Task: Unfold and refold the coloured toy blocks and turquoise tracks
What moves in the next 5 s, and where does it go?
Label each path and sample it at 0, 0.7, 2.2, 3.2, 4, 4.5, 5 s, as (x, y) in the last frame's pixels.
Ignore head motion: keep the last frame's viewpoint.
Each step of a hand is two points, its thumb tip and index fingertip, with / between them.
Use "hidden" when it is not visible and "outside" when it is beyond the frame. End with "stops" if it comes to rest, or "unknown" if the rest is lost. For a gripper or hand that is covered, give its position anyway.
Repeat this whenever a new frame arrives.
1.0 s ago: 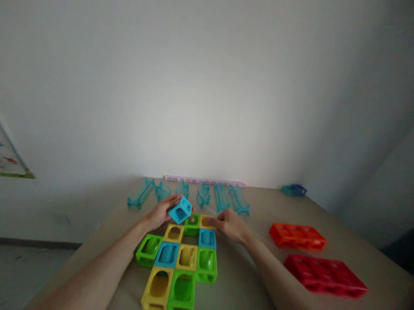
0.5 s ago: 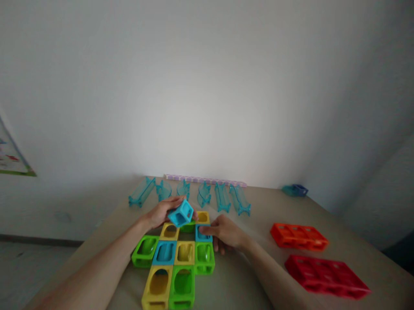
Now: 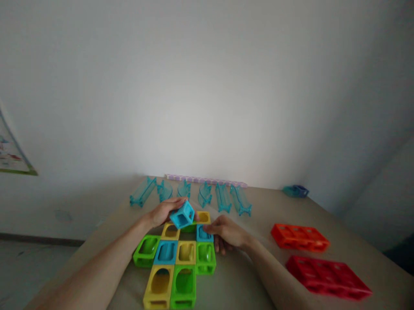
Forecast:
blue cube block: (183, 215) (182, 216) (181, 215) (179, 203) (190, 203) (188, 201) (188, 200)
blue cube block: (205, 233) (205, 234) (206, 233) (224, 204) (196, 221) (198, 214) (197, 214)
left hand: (186, 200)/(196, 210) (186, 199)/(195, 211) (186, 200)/(194, 213) (178, 190)/(184, 195) (187, 206)/(188, 200) (190, 212)/(188, 200) (189, 212)/(189, 198)
right hand: (203, 227)/(212, 244) (204, 227)/(214, 243) (205, 227)/(216, 242) (228, 202)/(227, 213) (203, 209)/(204, 222) (199, 220)/(201, 214) (197, 223)/(200, 210)

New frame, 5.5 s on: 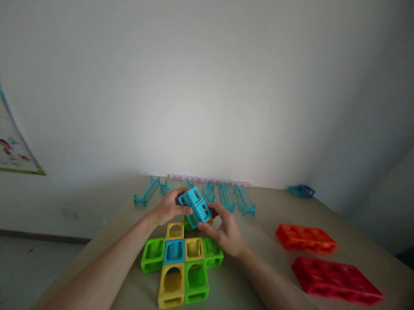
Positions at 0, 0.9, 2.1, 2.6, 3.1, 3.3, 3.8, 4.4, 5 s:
blue cube block: (191, 200) (194, 193) (197, 191) (195, 192) (172, 213) (175, 221) (174, 225) stops
blue cube block: (201, 214) (201, 209) (201, 208) (200, 208) (188, 196) (192, 207) (192, 213) stops
blue cube block: (175, 251) (175, 251) (175, 251) (175, 251) (175, 251) (175, 251) (181, 249) (192, 246) (193, 248)
yellow cube block: (195, 249) (195, 249) (195, 249) (195, 249) (195, 250) (197, 250) (201, 255) (207, 246) (208, 259)
left hand: (192, 211)/(194, 196) (191, 206)/(192, 183) (190, 203)/(196, 197) (192, 205)/(199, 201) (174, 193)/(188, 214) (178, 200)/(190, 218) (180, 208)/(189, 210) (179, 209)/(193, 213) (178, 206)/(192, 210)
right hand: (200, 224)/(204, 210) (204, 219)/(207, 204) (205, 217)/(206, 205) (202, 219)/(205, 205) (203, 240)/(197, 227) (207, 241)/(199, 232) (195, 262)/(189, 260) (195, 258)/(194, 240) (200, 243)/(201, 244)

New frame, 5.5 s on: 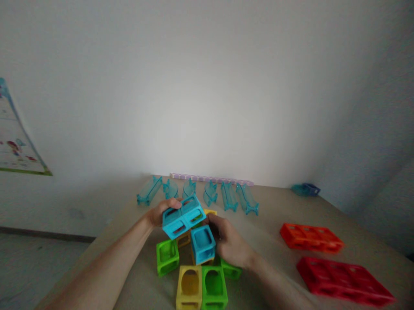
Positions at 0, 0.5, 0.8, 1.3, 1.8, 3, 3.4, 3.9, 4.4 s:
blue cube block: (175, 223) (175, 223) (174, 223) (173, 222) (172, 220) (185, 198) stops
blue cube block: (193, 211) (193, 212) (193, 211) (191, 210) (189, 207) (201, 202) stops
blue cube block: (203, 244) (200, 239) (197, 240) (199, 232) (209, 217) (217, 203) (217, 219) (216, 204) (215, 207)
left hand: (180, 205)/(192, 208) (180, 205)/(192, 209) (180, 205)/(192, 209) (179, 205)/(193, 209) (177, 200)/(189, 210) (192, 201)/(191, 190) (193, 200)/(194, 192) (193, 199)/(192, 190) (192, 196)/(193, 192)
right hand: (206, 241)/(202, 233) (213, 242)/(203, 223) (199, 256)/(202, 236) (198, 245)/(202, 227) (205, 230)/(209, 219) (216, 214)/(222, 191) (220, 215)/(218, 195) (228, 203)/(222, 197) (216, 216)/(219, 200)

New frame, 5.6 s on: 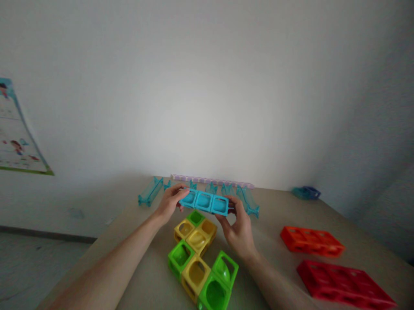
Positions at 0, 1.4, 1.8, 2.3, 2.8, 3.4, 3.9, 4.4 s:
blue cube block: (188, 198) (271, 213) (271, 213) (278, 219) stops
blue cube block: (204, 201) (284, 214) (287, 214) (293, 219) stops
blue cube block: (220, 206) (298, 217) (304, 217) (308, 221) (311, 224) stops
green cube block: (196, 218) (196, 218) (196, 218) (196, 218) (197, 219) (200, 210) (201, 210) (197, 207)
yellow cube block: (209, 228) (209, 228) (209, 228) (209, 228) (209, 228) (212, 220) stops
row of orange blocks: (312, 241) (312, 241) (307, 243) (314, 249) (321, 251) stops
row of red blocks: (344, 284) (344, 284) (338, 288) (353, 301) (354, 296) stops
left hand: (188, 190)/(190, 192) (189, 196)/(198, 215) (190, 197)/(198, 215) (190, 198)/(198, 215) (200, 211)/(202, 211) (200, 209)/(202, 211) (199, 208)/(200, 206) (194, 199)/(198, 206)
right hand: (218, 212)/(225, 198) (302, 218)/(292, 201) (286, 229)/(278, 212) (298, 241)/(288, 220) (250, 231)/(243, 218) (211, 214)/(213, 221) (203, 227)/(209, 210) (203, 226)/(207, 209)

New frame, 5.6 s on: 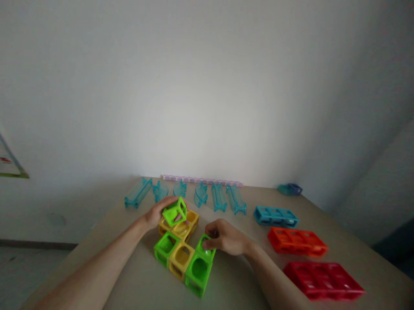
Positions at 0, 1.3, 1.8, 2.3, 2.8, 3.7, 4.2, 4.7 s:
green cube block: (175, 213) (180, 203) (183, 199) (186, 200) (189, 205) (189, 206) (174, 211) (176, 211)
green cube block: (206, 247) (207, 212) (201, 215) (205, 210) (203, 215) (203, 215) (173, 234) (176, 234)
green cube block: (198, 272) (198, 272) (198, 272) (198, 272) (198, 272) (198, 272) (203, 251) (200, 249)
left hand: (177, 197)/(187, 208) (185, 201)/(188, 192) (188, 211)/(185, 194) (189, 211)/(191, 199) (192, 218)/(191, 206) (192, 220)/(193, 204) (167, 219)/(180, 208) unknown
right hand: (205, 246)/(214, 246) (210, 212)/(212, 215) (204, 215)/(203, 216) (203, 217)/(208, 206) (200, 223)/(200, 204) (199, 224)/(201, 204) (200, 274)/(193, 244) (198, 270)/(200, 247)

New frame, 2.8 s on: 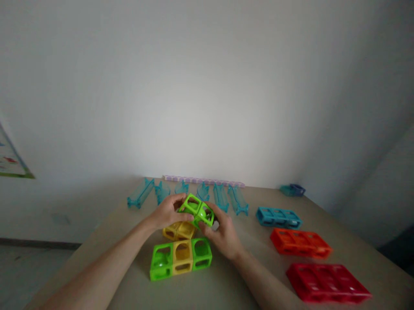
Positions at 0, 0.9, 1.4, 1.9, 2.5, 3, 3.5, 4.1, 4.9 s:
green cube block: (191, 206) (191, 207) (176, 212) (178, 212) (179, 212) (180, 199) (176, 197) (189, 200) (193, 201)
green cube block: (205, 216) (205, 216) (175, 235) (177, 234) (180, 234) (195, 200) (188, 187) (205, 196) (207, 197)
green cube block: (202, 252) (202, 252) (202, 252) (200, 250) (213, 222) (214, 216) (207, 216) (199, 216) (197, 218)
left hand: (194, 218)/(193, 206) (194, 221)/(195, 205) (169, 220)/(182, 209) unknown
right hand: (202, 224)/(202, 205) (201, 224)/(203, 205) (202, 275)/(196, 245) (200, 271)/(202, 248) (209, 222)/(217, 222) (223, 212)/(216, 223) unknown

